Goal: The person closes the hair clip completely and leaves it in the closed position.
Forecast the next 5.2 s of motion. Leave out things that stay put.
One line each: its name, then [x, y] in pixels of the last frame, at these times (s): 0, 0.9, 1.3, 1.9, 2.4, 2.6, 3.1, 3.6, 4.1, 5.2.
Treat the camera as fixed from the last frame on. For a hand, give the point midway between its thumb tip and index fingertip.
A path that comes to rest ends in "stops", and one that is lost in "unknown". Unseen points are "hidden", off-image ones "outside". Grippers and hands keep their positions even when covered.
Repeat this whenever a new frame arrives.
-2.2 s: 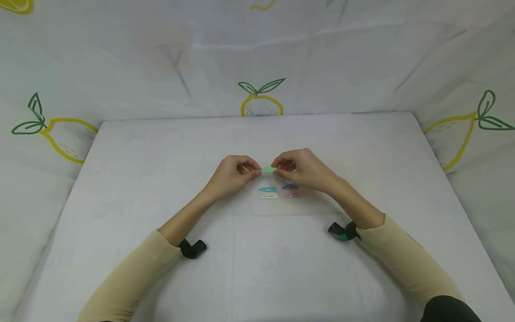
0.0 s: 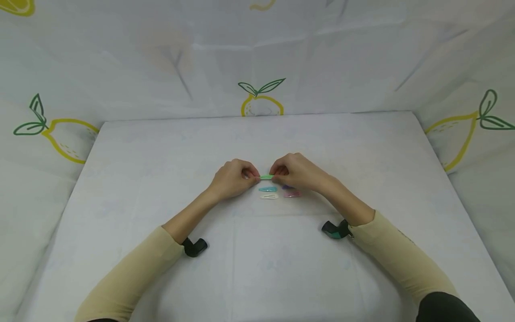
left hand: [264, 180] [264, 181] [264, 180] [264, 180] [264, 181] [265, 181] [268, 179] [273, 176] [280, 172] [291, 164]
right hand: [279, 179] [279, 180] [278, 179] [278, 179] [280, 180] [279, 179] [279, 176] [284, 168] [291, 162] [300, 164]

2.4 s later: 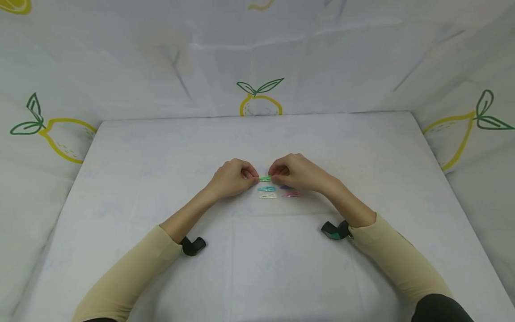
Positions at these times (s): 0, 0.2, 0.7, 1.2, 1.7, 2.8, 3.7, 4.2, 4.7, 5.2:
left hand: [263, 180] [263, 181] [267, 179] [272, 176] [279, 171] [290, 164] [289, 166] [288, 164] stops
right hand: [278, 179] [278, 179] [278, 175] [283, 168] [290, 162] [299, 164] [301, 164] [301, 163] [300, 161] [298, 160]

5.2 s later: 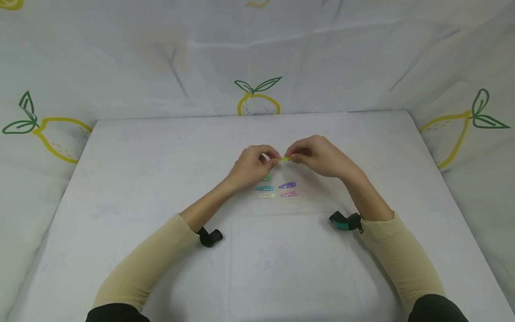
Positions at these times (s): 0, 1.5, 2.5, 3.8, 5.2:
yellow snap hair clip: [284, 159] [281, 162] [283, 161] [284, 167] [285, 172]
left hand: [284, 161] [282, 165] [282, 164] [282, 171] [282, 176]
right hand: [296, 159] [295, 162] [294, 163] [298, 170] [298, 175]

